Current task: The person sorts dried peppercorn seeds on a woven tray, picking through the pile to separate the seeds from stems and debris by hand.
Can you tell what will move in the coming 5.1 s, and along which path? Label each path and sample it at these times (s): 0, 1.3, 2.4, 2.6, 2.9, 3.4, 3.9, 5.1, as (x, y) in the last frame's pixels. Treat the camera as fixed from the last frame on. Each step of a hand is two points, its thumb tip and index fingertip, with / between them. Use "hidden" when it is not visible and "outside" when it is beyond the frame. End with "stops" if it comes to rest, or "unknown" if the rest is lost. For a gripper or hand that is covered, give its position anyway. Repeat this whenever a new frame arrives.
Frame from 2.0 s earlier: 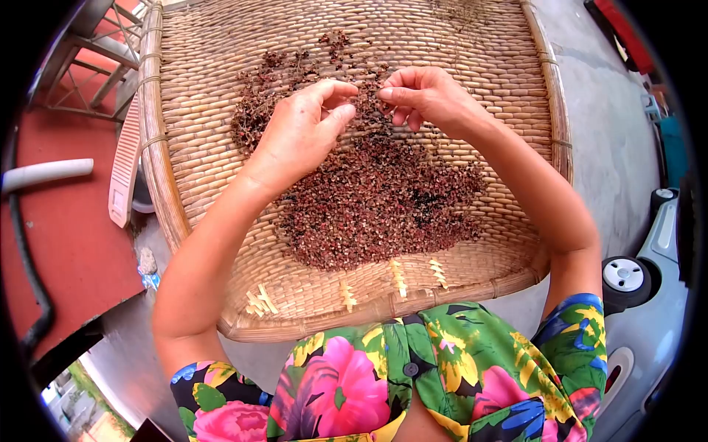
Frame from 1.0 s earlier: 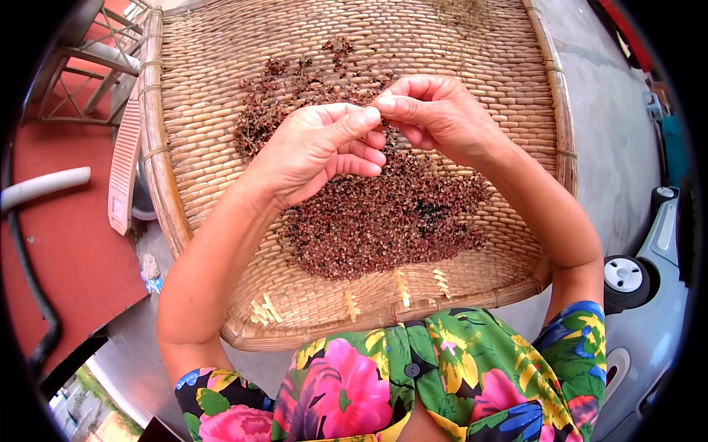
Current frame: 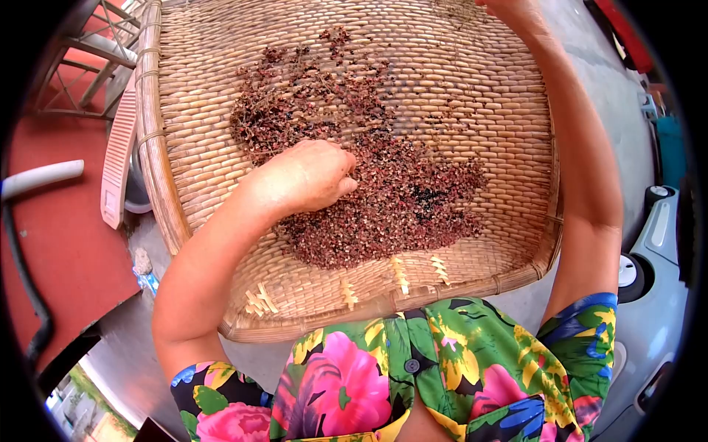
left hand: (349, 187)/(344, 172) (351, 96)/(346, 70) (378, 111)/(371, 114) (372, 105)/(369, 112) (361, 93)/(371, 106) (360, 85)/(370, 90) (340, 141)/(342, 138) (336, 112)/(325, 113)
right hand: outside (372, 76)/(372, 94) (374, 86)/(373, 92) (375, 85)/(367, 87) (393, 69)/(372, 74) (384, 79)/(366, 85) outside (384, 89)/(386, 79)

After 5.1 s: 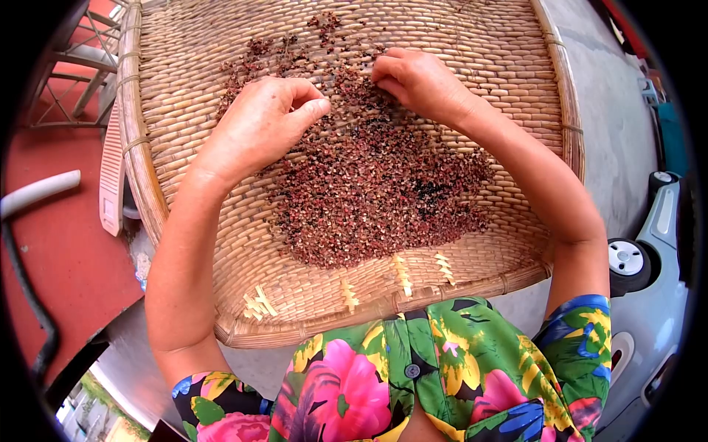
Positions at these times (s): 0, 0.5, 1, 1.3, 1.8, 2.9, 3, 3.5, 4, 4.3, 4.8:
dried peppercorn cluster: (324, 24) (324, 24) (324, 24) (319, 23) (370, 71) (366, 77) (365, 83) (377, 57) (366, 81) (377, 46) hidden
left hand: (325, 104)/(314, 106) (332, 104)/(319, 107) (333, 108)/(322, 112) (334, 111)/(325, 112) (349, 70)/(354, 64) (346, 68)/(358, 63) (354, 77)/(359, 72) (331, 60)/(353, 69) (364, 78)/(369, 107) (371, 97)/(381, 119) (314, 43)/(389, 74)
right hand: (378, 77)/(380, 66) (395, 79)/(395, 70) (377, 51)/(376, 40) (323, 18)/(315, 7) (382, 60)/(378, 59) (367, 74)/(376, 88) (366, 74)/(374, 90) (375, 58)/(384, 76) (373, 65)/(377, 85) (395, 31)/(400, 55) outside

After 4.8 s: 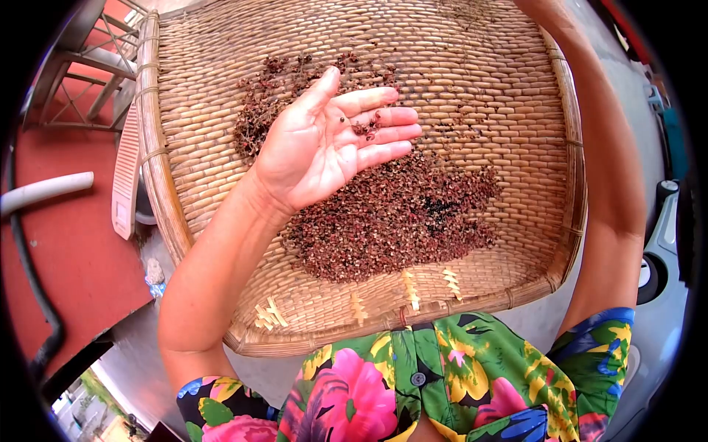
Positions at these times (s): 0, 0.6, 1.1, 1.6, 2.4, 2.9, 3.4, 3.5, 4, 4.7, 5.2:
dried peppercorn cluster: (346, 62) (346, 62) (346, 62) (367, 47) (365, 91) (368, 89) (370, 99) (370, 98) (377, 100) (374, 86) (376, 83)
left hand: (332, 67)/(402, 98) (321, 60)/(390, 94) (358, 97)/(383, 120) (352, 97)/(360, 95) (346, 91)/(353, 97) (344, 84)/(361, 90) (362, 98)/(364, 101) (362, 97)/(367, 104) (366, 83)/(384, 100) (354, 83)/(376, 93) (357, 84)/(376, 98)
right hand: outside (390, 97)/(386, 97) (376, 44)/(374, 35) (367, 42)/(368, 52) (376, 98)/(380, 84) (379, 92)/(384, 95) (378, 96)/(377, 94) (379, 94)/(377, 95) (377, 84)/(372, 95) (390, 69)/(387, 87) (386, 80)/(388, 88)

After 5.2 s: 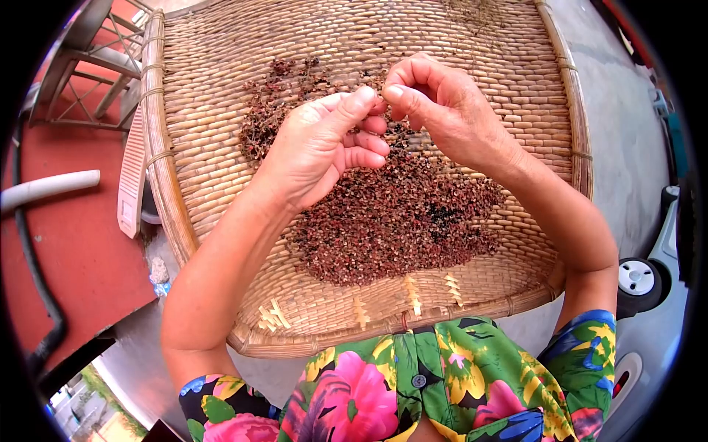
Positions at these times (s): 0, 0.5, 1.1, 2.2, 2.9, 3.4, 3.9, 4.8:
left hand: (362, 93)/(380, 107) (328, 70)/(394, 96) (312, 67)/(400, 98) (324, 70)/(407, 101) (372, 104)/(393, 113) (374, 109)/(383, 107) (351, 151)/(364, 129) (361, 121)/(362, 107)
right hand: (390, 90)/(392, 97) outside (384, 148)/(388, 134) (388, 130)/(386, 121) (397, 111)/(398, 112) (396, 108)/(399, 124) outside (379, 113)/(387, 127)

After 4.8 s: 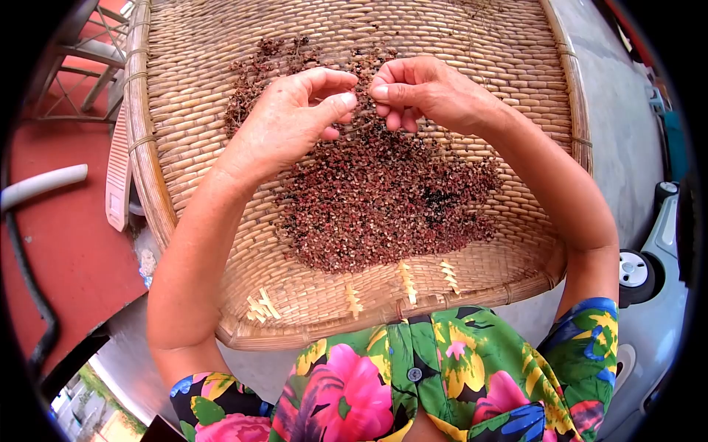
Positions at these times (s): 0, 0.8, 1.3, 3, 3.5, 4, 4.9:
left hand: (353, 97)/(354, 84) (327, 55)/(336, 57) (326, 56)/(333, 51) (392, 116)/(393, 133) (344, 129)/(346, 119) (338, 136)/(337, 122) (369, 96)/(371, 94)
right hand: (372, 89)/(380, 104) outside (387, 106)/(395, 92) (401, 79)/(408, 103) outside (384, 134)/(385, 128) (384, 114)/(392, 126)

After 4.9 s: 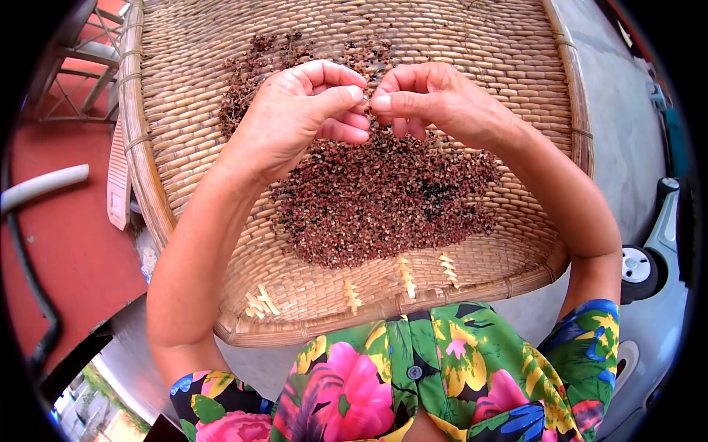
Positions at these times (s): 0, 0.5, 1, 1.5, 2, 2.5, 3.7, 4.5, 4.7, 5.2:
small peppercorn sprig: (368, 105) (374, 99) (393, 79) (389, 101) (386, 93) hidden hidden hidden hidden hidden
small peppercorn sprig: hidden hidden hidden hidden hidden hidden (379, 120) (397, 94) (394, 97) (416, 52)
left hand: (360, 87)/(362, 85) (362, 89)/(371, 96) (354, 92)/(366, 111) (351, 117)/(350, 122) (368, 105)/(365, 124) (330, 131)/(319, 145) (389, 133)/(392, 145) (378, 129)/(379, 150) (389, 110)/(393, 132) (381, 184)/(373, 187)
right hand: (376, 106)/(386, 118) (381, 103)/(395, 115) (399, 84)/(411, 92) (396, 103)/(405, 106) (394, 93)/(404, 95) outside (387, 116)/(388, 128) (400, 93)/(408, 112) (398, 92)/(404, 113) (428, 42)/(426, 53)

